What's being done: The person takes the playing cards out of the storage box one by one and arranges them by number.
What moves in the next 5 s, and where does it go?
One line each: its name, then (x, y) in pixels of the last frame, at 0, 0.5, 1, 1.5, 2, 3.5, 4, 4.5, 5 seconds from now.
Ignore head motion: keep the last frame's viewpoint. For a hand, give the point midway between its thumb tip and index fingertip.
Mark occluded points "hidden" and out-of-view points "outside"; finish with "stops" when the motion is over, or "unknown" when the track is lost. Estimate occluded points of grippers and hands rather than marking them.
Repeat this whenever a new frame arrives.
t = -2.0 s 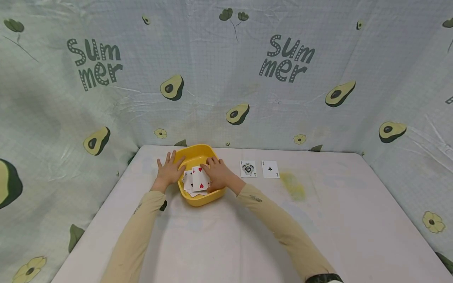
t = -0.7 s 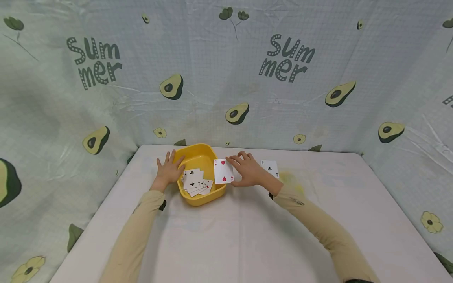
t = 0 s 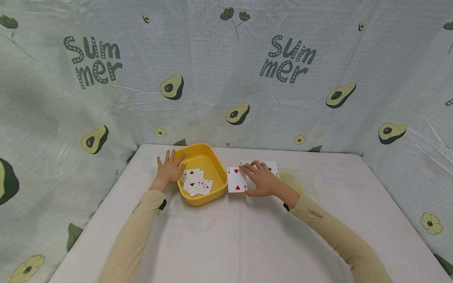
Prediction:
two of hearts playing card: (237, 179) (243, 184) (248, 190) stops
right hand: (238, 179) (243, 184) (249, 189) (251, 193) (251, 194) (243, 186) (229, 178) (210, 176) (198, 178)

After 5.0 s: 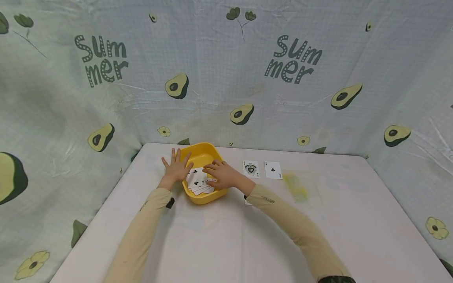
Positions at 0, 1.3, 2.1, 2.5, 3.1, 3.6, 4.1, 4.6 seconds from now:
two of clubs playing card: (196, 178) (197, 178) (201, 180) (202, 180) (202, 181) (204, 178) (205, 178) (206, 175)
right hand: (202, 177) (196, 182) (201, 186) (200, 185) (200, 186) (202, 178) (203, 178) (204, 174)

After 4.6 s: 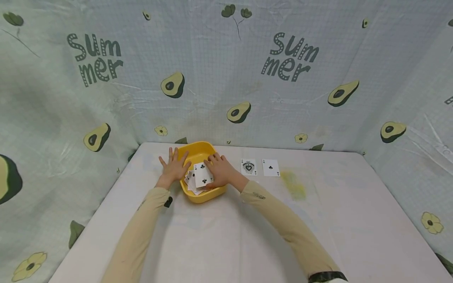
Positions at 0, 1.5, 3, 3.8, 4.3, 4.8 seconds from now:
two of clubs playing card: (203, 175) (234, 172) (272, 185) (275, 189) stops
right hand: (202, 174) (233, 171) (270, 185) (274, 189) stops

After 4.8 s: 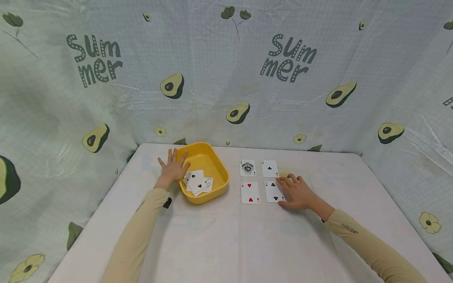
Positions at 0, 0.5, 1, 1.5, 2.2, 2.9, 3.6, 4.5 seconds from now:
right hand: (274, 191) (270, 186) (258, 181) (242, 177) (221, 176) (203, 176) (194, 179) (195, 185)

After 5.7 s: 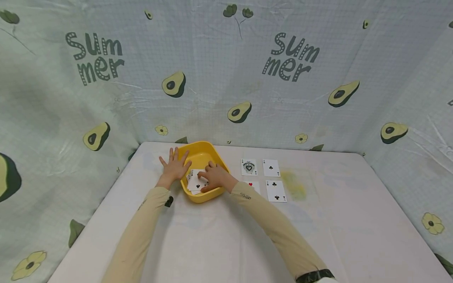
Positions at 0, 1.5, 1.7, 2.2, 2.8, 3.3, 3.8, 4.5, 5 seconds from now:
two of spades playing card: (198, 181) (203, 172) (206, 172) (214, 173) (232, 177) (246, 179) (264, 184) (288, 189) (297, 190)
right hand: (197, 185) (203, 173) (205, 172) (213, 173) (232, 176) (246, 180) (264, 186) (288, 191) (297, 192)

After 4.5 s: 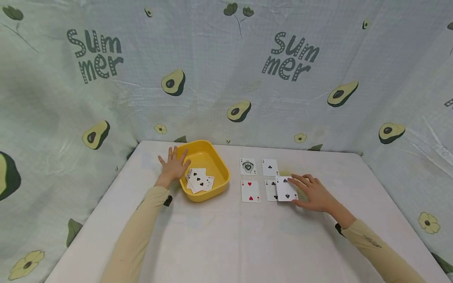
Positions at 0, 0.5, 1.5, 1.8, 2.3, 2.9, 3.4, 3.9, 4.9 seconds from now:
two of spades playing card: (287, 189) (295, 190) stops
right hand: (287, 190) (295, 191) (299, 191) (299, 191) (297, 187) (281, 182) (266, 178) (250, 176) (218, 177)

